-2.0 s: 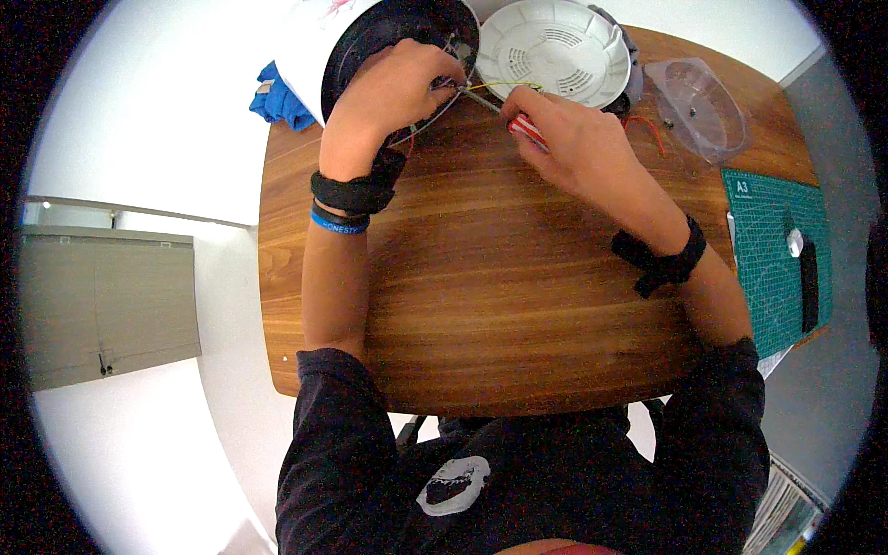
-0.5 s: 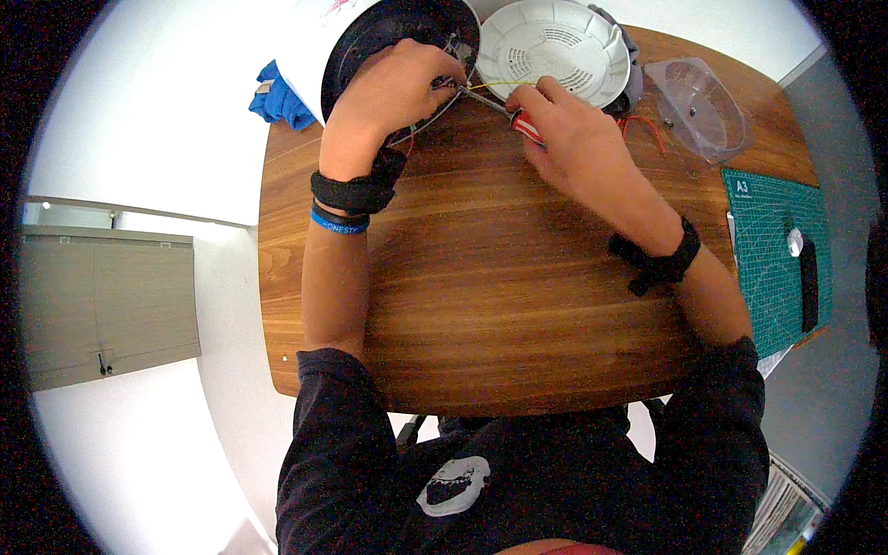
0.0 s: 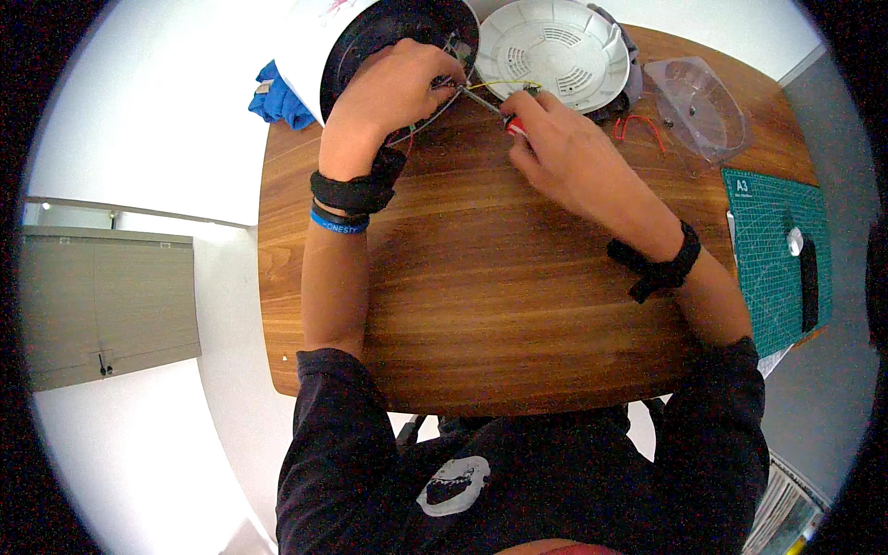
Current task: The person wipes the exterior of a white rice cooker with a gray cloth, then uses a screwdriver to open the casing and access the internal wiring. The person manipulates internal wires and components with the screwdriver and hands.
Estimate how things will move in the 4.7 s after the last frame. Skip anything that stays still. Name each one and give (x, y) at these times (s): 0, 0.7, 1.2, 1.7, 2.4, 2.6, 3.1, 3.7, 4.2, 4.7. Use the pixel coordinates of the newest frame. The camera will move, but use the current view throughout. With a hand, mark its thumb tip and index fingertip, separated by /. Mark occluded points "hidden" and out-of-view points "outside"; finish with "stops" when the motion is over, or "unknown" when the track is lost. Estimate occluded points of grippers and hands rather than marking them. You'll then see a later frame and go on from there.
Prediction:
flag-patterned screwdriver: (516, 126) (518, 126) (518, 128) (516, 119) (514, 127) (518, 124) (514, 129) (516, 136) (512, 167) (527, 166)
right hand: (519, 142)/(513, 108) (522, 139)/(518, 103) (510, 140)/(522, 118) (531, 134)/(511, 105) (517, 138)/(512, 114) (528, 136)/(516, 106) (517, 139)/(511, 109) (528, 151)/(507, 128) (513, 157)/(507, 143) (466, 88)/(489, 86)

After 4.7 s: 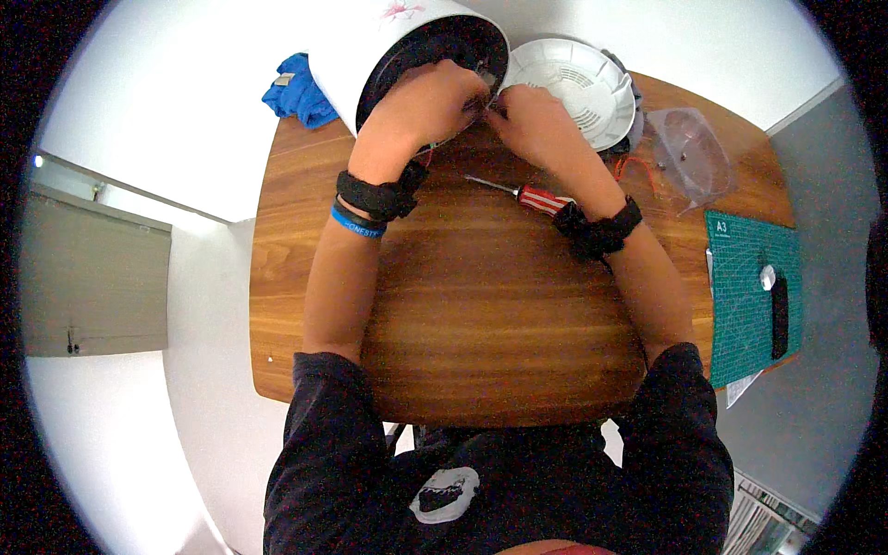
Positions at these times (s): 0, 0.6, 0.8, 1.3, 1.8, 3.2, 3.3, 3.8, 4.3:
left hand: (468, 107)/(479, 99) (464, 111)/(474, 104) (463, 112)/(474, 105) (466, 113)/(476, 105) (471, 116)/(477, 103) (518, 119)/(534, 83) (523, 119)/(539, 76) (520, 107)/(526, 83) (518, 107)/(525, 91)
right hand: (486, 114)/(505, 115) (488, 114)/(495, 99) (489, 114)/(496, 103) (502, 133)/(508, 125) (550, 118)/(550, 113) (525, 117)/(526, 106) (526, 115)/(527, 106) (529, 117)/(529, 103) (533, 120)/(532, 106)

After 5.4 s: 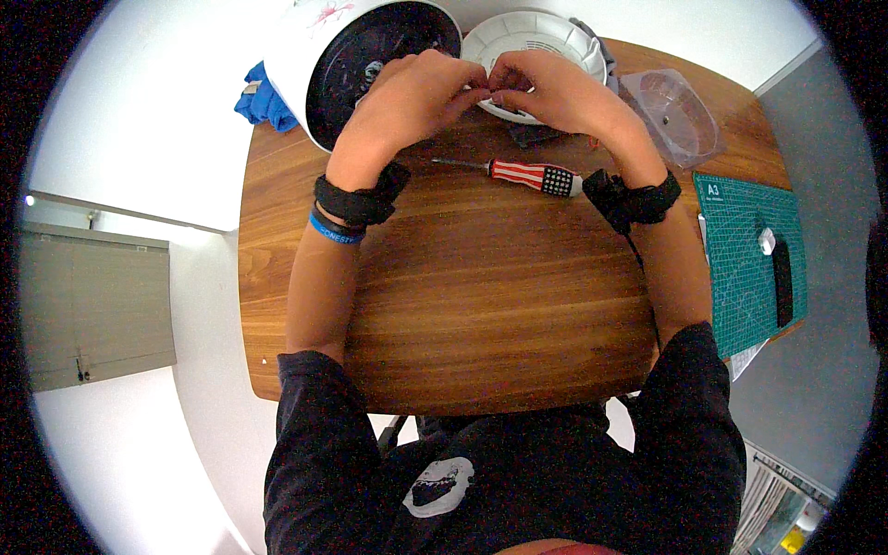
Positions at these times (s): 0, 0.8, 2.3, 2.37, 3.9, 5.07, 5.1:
flag-patterned screwdriver: (508, 171) (508, 171) (508, 171) (508, 171) (508, 171) (472, 100) (471, 101)
left hand: (480, 91)/(476, 84) (484, 89)/(490, 68) (486, 100)/(494, 88) (490, 103)/(497, 93) (466, 88)/(465, 78) (377, 135)/(372, 121) (376, 137)/(371, 123)
right hand: (498, 92)/(498, 83) (498, 94)/(499, 82) (508, 101)/(519, 94) (516, 100)/(525, 94) (541, 151)/(548, 142) (475, 117)/(493, 101) (475, 118)/(493, 102)

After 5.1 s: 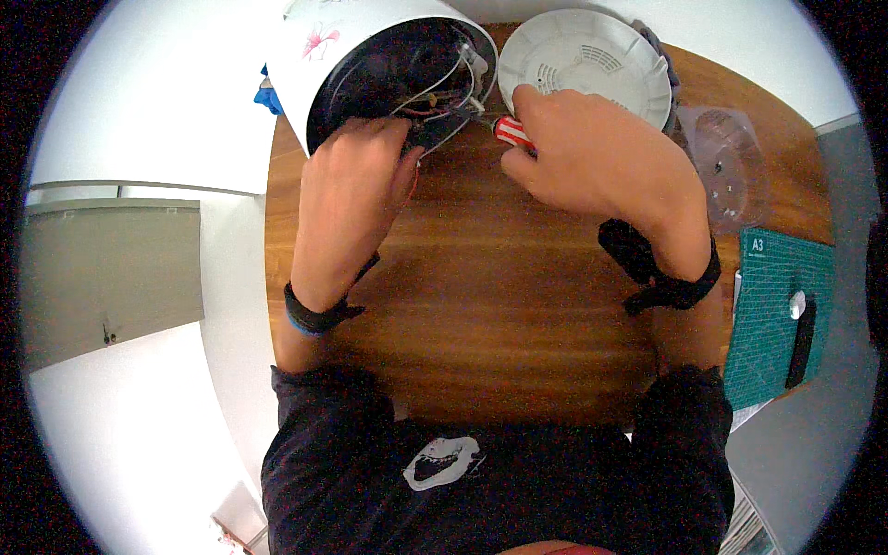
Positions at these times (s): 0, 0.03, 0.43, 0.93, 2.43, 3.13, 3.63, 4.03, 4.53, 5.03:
flag-patterned screwdriver: (515, 133) (513, 134) (537, 145) (517, 159) (501, 164) (504, 161) (497, 165) stops
white rice cooker: (377, 69) (376, 72) (383, 71) (398, 65) (394, 66) (394, 67) (386, 66) (381, 71) (388, 66) (388, 73)
left hand: (406, 156)/(400, 140) (405, 158)/(400, 142) (409, 163)/(407, 146) (416, 143)/(432, 118) (419, 147)/(421, 143) (412, 153)/(430, 140) (407, 167)/(433, 141) (422, 185)/(427, 154) (425, 186)/(437, 152) (429, 193)/(440, 157)
right hand: (517, 150)/(540, 127) (517, 152)/(540, 129) (542, 161)/(561, 135) (517, 178)/(537, 145) (507, 178)/(520, 149) (506, 171)/(514, 154) (503, 178)/(510, 153) (502, 183)/(508, 160) stops

